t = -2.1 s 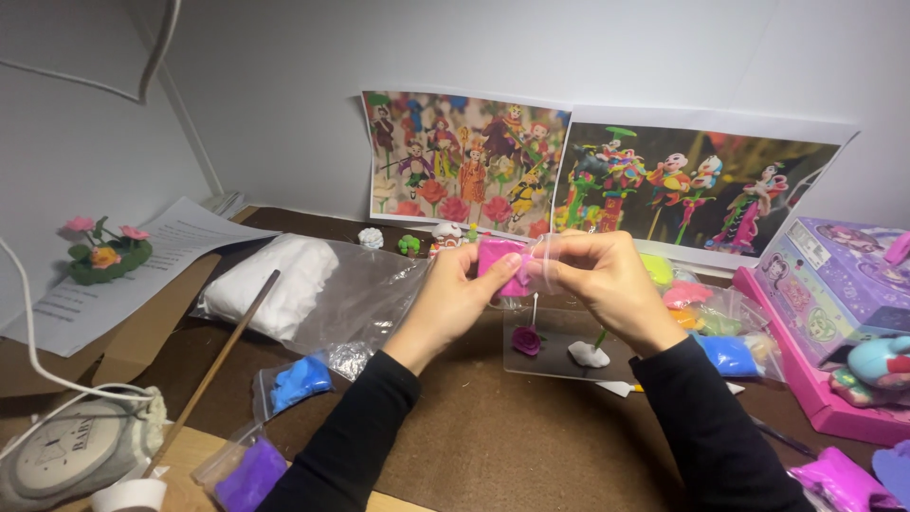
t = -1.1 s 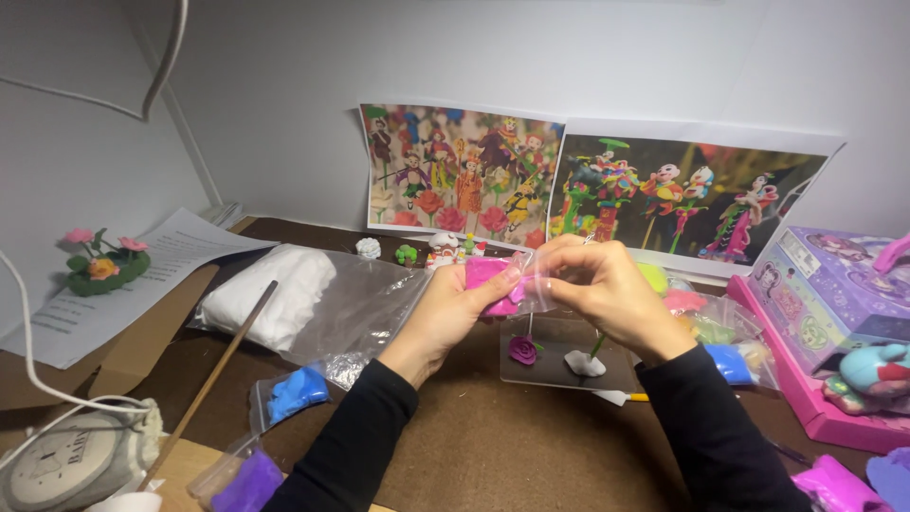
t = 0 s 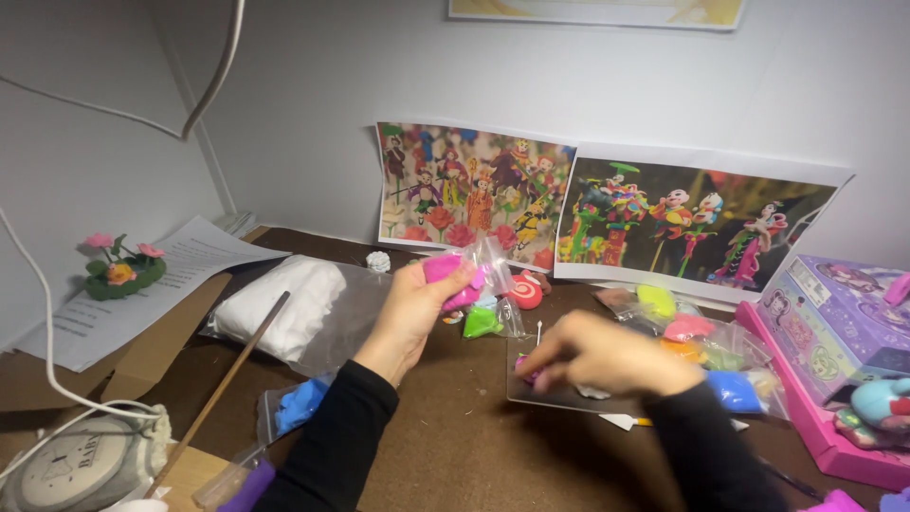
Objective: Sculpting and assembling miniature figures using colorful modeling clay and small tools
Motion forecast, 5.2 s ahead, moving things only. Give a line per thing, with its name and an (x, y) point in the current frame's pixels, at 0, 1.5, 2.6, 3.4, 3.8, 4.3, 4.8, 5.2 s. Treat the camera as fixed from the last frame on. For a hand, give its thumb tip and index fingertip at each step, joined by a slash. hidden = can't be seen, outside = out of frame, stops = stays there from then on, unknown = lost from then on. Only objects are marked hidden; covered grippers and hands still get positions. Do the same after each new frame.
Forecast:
small bag of magenta clay: (459, 279) (423, 349) (465, 392) stops
small magenta clay piece: (523, 368) (500, 435) stops
small bag of green clay: (488, 320) (488, 320) (546, 278) (565, 285) (571, 290) (557, 282) (472, 329) (449, 331)
small green clay piece: hidden hidden hidden hidden hidden hidden (622, 266) (590, 287)
left hand: (475, 262)/(473, 269) (452, 310)/(445, 324) (530, 296)/(516, 281) (551, 292)/(548, 280) (560, 291)/(565, 270) (539, 279)/(542, 260) (482, 310)/(472, 284) (598, 291)/(610, 268)
right hand: (540, 387)/(523, 382) (642, 247)/(638, 241) (605, 278)/(588, 264) (606, 297)/(585, 286) (596, 301)/(578, 294) (610, 281)/(605, 288) (608, 281)/(615, 284) (596, 288)/(592, 306)

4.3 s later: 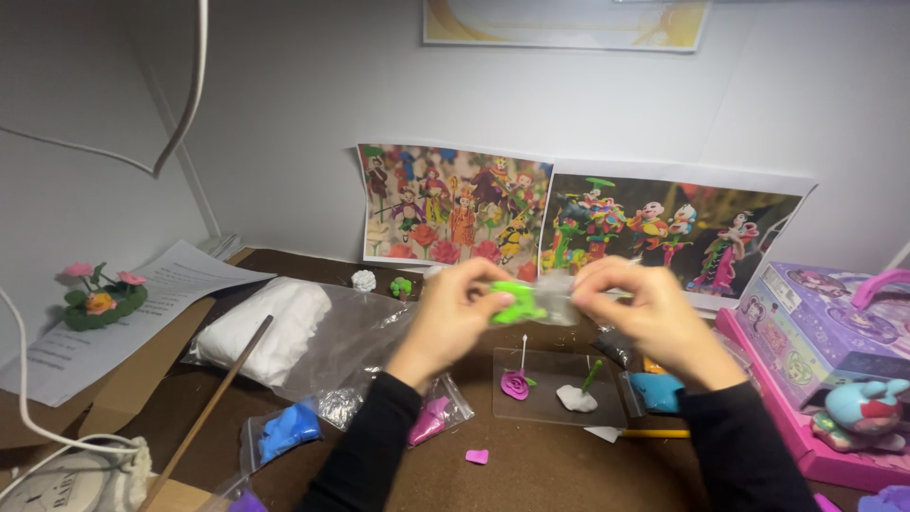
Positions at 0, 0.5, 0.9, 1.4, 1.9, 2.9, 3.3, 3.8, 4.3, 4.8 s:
small bag of green clay: (526, 303) (449, 350) (424, 358) stops
small green clay piece: hidden (593, 283) (562, 305) hidden hidden hidden hidden hidden (535, 296) hidden
left hand: (513, 298)/(516, 279) (461, 329)/(452, 303) (569, 310)/(579, 286) (555, 304)/(562, 296) (556, 293)/(551, 294) (553, 289)/(552, 301) (546, 287)/(555, 305) (541, 288)/(545, 295) (535, 294)/(542, 283) (547, 283)/(544, 305)
right hand: (582, 298)/(577, 305) (580, 298)/(587, 301) (569, 306)/(566, 324) (561, 297)/(557, 311) (559, 298)/(554, 284) (543, 306)/(540, 289) (548, 305)/(544, 295) (554, 304)/(545, 280) (556, 293)/(544, 276) (550, 302)/(542, 275)

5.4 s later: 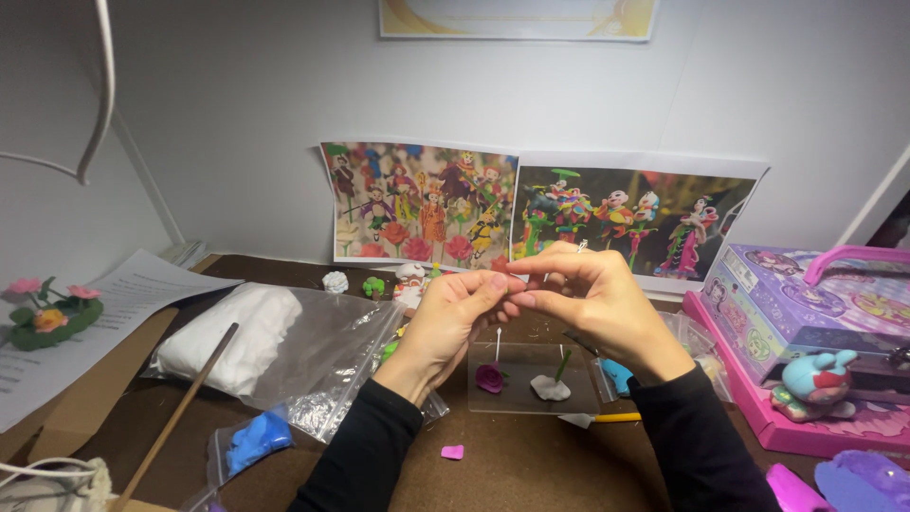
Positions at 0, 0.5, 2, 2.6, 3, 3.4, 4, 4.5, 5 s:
left hand: (509, 277)/(522, 287) (497, 260)/(515, 253) (504, 268)/(508, 249) (522, 275)/(515, 253) (509, 268)/(511, 274) (517, 265)/(522, 268) (511, 266)/(518, 273) (504, 265)/(509, 263) (516, 276)/(512, 265)
right hand: (517, 296)/(508, 264) (509, 280)/(503, 278) (512, 262)/(506, 277) (520, 270)/(512, 281) (512, 284)/(510, 258) (523, 279)/(518, 264) (530, 273)/(527, 267) (530, 275)/(529, 273) (532, 280)/(527, 266)

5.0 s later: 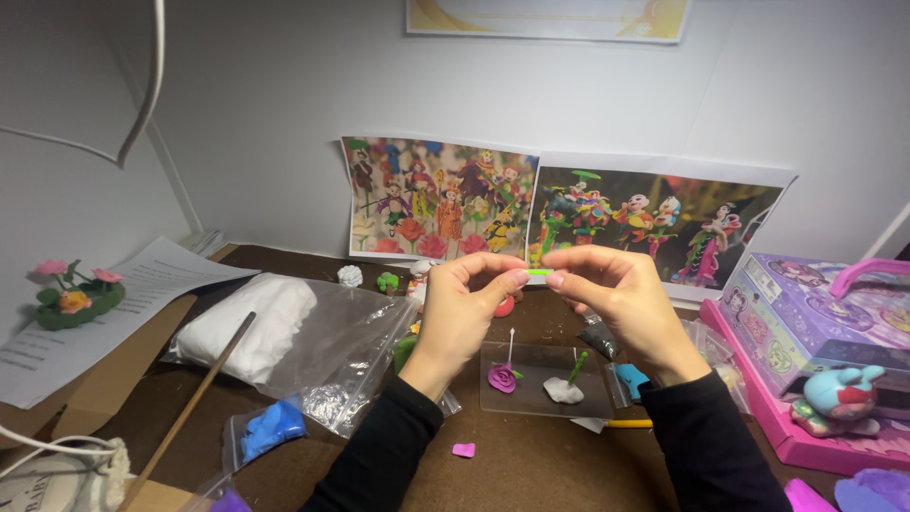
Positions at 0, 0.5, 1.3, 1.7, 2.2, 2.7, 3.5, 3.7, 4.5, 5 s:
small green clay piece: (539, 272) (527, 268) (513, 266) (506, 265) hidden hidden hidden hidden (458, 288) (477, 287)
left hand: (531, 273)/(528, 263) (521, 266)/(537, 281) (515, 264)/(523, 261) (498, 246)/(515, 278) (506, 254)/(523, 272) (507, 257)/(520, 261) (348, 232)/(427, 214) (371, 231)/(448, 221) (380, 233)/(429, 221) (382, 232)/(428, 224)
right hand: (548, 278)/(543, 263) (531, 283)/(522, 266) (545, 272)/(537, 247) (563, 260)/(554, 240) (549, 267)/(539, 247) (548, 267)/(540, 247) (428, 339)/(418, 307) (441, 324)/(436, 267) (476, 330)/(464, 273) (469, 345)/(447, 295)

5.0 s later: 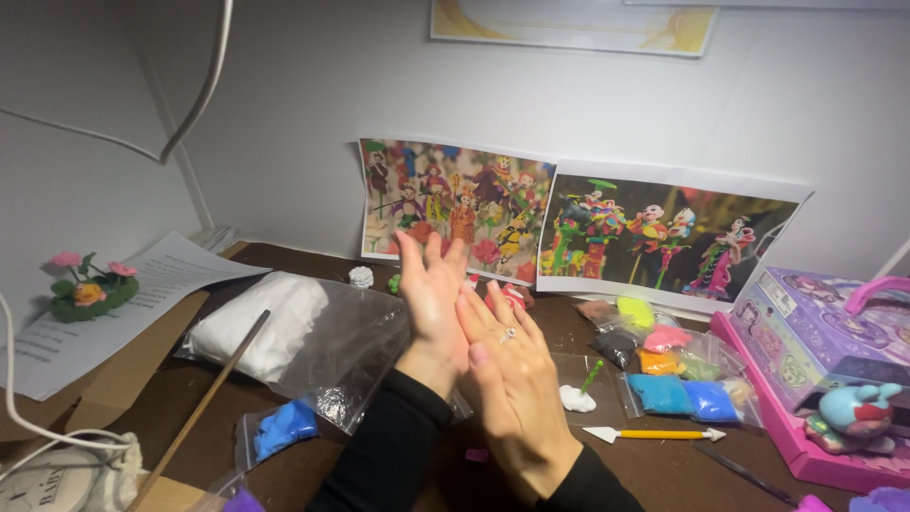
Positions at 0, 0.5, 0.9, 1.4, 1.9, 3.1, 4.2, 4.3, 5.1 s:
small green clay piece: (487, 293) (502, 293) (547, 269) hidden hidden (598, 323) (592, 326) (587, 334) (596, 327)
yellow sculpting tool with white tips: (660, 434) (660, 434) (660, 434) (660, 434) (660, 434) (660, 434) (662, 425) (686, 416) (850, 431)
left hand: (396, 235)/(438, 229) (452, 241)/(506, 254) (538, 269)/(541, 254) (500, 259)/(507, 254) (486, 250)/(493, 248) (590, 307)/(600, 316) (585, 320)/(583, 319) (587, 321)/(592, 317) (601, 336)/(601, 309)
right hand: (480, 349)/(458, 299) (506, 301)/(498, 284) (554, 263)/(531, 279) (531, 294)/(527, 284) (474, 509)/(470, 504) (666, 408)/(648, 389) (646, 439)/(641, 422) (649, 428)/(648, 415) (707, 385)/(706, 345)

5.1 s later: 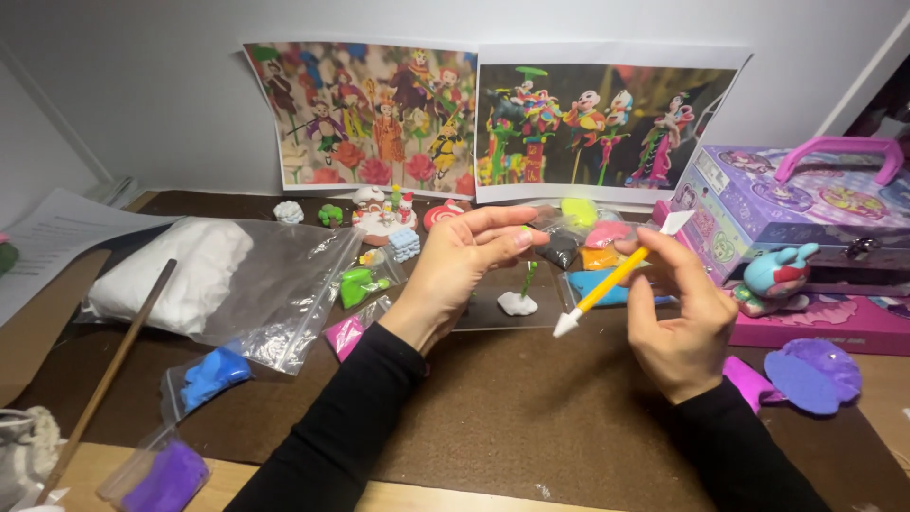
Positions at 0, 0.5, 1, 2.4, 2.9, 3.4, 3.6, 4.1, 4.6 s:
small green clay piece: (528, 230) (545, 252) (560, 272) (549, 261) (517, 165) (521, 176) stops
yellow sculpting tool with white tips: (620, 273) (674, 309) hidden (600, 397) (641, 163) (603, 180) (593, 211) (580, 219) (569, 219)
left hand: (531, 238)/(533, 211) (529, 228)/(540, 218) (556, 266)/(564, 257) (546, 251)/(549, 240) (508, 160)/(510, 146) (510, 168)/(515, 158) stops
right hand: (640, 273)/(638, 233) (653, 264)/(654, 243) (603, 307)/(588, 301) (593, 279)/(583, 269) (610, 140)/(599, 137) (565, 174)/(559, 169) (557, 183)/(552, 181) stops

